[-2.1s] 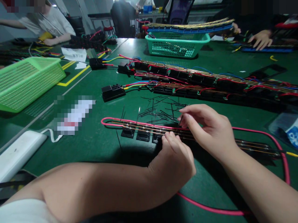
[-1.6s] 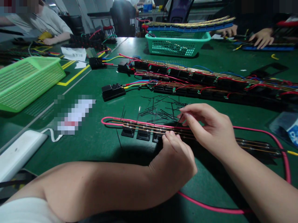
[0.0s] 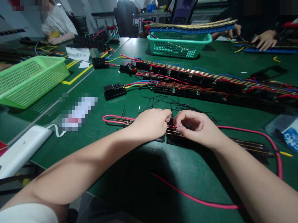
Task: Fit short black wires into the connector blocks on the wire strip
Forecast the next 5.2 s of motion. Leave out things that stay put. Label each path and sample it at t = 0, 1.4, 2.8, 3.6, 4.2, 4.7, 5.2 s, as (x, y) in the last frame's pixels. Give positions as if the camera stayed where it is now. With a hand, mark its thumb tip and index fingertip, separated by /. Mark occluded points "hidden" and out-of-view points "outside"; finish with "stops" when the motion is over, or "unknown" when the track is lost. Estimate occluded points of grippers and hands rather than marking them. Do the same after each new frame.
right hand: (174, 129)/(179, 128) (176, 132)/(177, 132) (174, 121)/(174, 121) (173, 122)/(173, 122) (174, 123)/(173, 123) stops

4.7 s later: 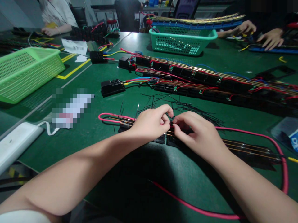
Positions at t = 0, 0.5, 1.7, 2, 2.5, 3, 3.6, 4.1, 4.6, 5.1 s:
left hand: (167, 123)/(172, 118) (167, 122)/(174, 119) (167, 122)/(173, 119) (167, 122)/(172, 120) (170, 122)/(173, 122) (170, 123)/(172, 124) (169, 123)/(172, 125) (168, 124)/(171, 127) stops
right hand: (175, 125)/(173, 126) (175, 125)/(173, 126) (175, 124)/(172, 124) (175, 123)/(172, 124) (175, 123)/(173, 124) (177, 122)/(174, 124) (177, 121)/(174, 124) (179, 120)/(176, 122) (180, 118)/(179, 121) (180, 117)/(179, 120)

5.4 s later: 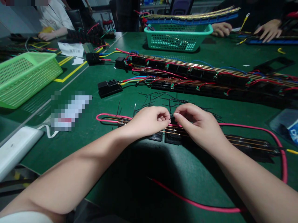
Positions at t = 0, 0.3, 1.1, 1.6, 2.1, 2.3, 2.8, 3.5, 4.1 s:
left hand: (168, 121)/(168, 123) (169, 120)/(167, 120) (168, 118)/(166, 118) (167, 117)/(167, 118) (167, 117)/(166, 119) (166, 116)/(166, 118) (166, 116)/(167, 117) (167, 116)/(166, 118) (167, 111)/(166, 112)
right hand: (175, 115)/(175, 116) (173, 125)/(172, 121) (167, 132)/(173, 128) stops

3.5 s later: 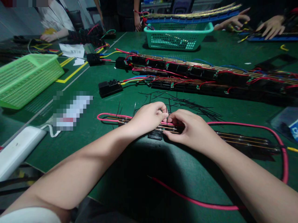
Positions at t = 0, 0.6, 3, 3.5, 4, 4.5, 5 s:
scissors with dark handles: hidden hidden hidden hidden (278, 79) (211, 112) (203, 109)
left hand: (167, 115)/(166, 117) (167, 110)/(166, 111) (178, 136)/(168, 132) (179, 135)/(168, 132) (175, 131)/(167, 133) (175, 130)/(168, 133) (175, 133)/(172, 126)

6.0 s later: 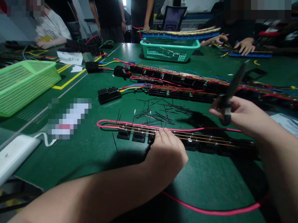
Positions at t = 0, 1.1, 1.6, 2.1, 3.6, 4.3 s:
scissors with dark handles: hidden (207, 140) (205, 139) (205, 138) (203, 129) (186, 131)
left hand: (173, 141)/(171, 131) (176, 143)/(172, 135) (177, 142)/(172, 134) (176, 141)/(172, 135) (152, 114)/(150, 113) (148, 117)/(148, 119)

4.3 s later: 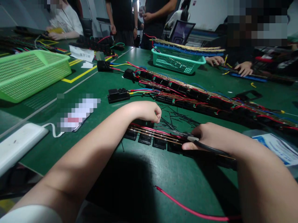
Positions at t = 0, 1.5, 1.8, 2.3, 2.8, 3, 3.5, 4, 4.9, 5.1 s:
scissors with dark handles: (192, 139) (184, 137) (175, 135) (172, 134) (172, 134) (172, 134) (164, 131) (159, 128) (155, 128) (164, 125)
left hand: (157, 121)/(156, 123) (144, 117)/(139, 117) (142, 116)/(141, 118) (142, 114)/(142, 117) (142, 115)/(141, 117) (144, 117)/(142, 118) (129, 114)/(126, 114) (127, 112)/(127, 114) stops
right hand: (181, 147)/(197, 148) (174, 144)/(188, 144) (163, 142)/(180, 143) (161, 142)/(179, 143) (162, 141)/(179, 141) (162, 141)/(178, 141) (153, 138)/(170, 136) (148, 135)/(166, 135) (144, 136)/(162, 134) (155, 133)/(172, 133)

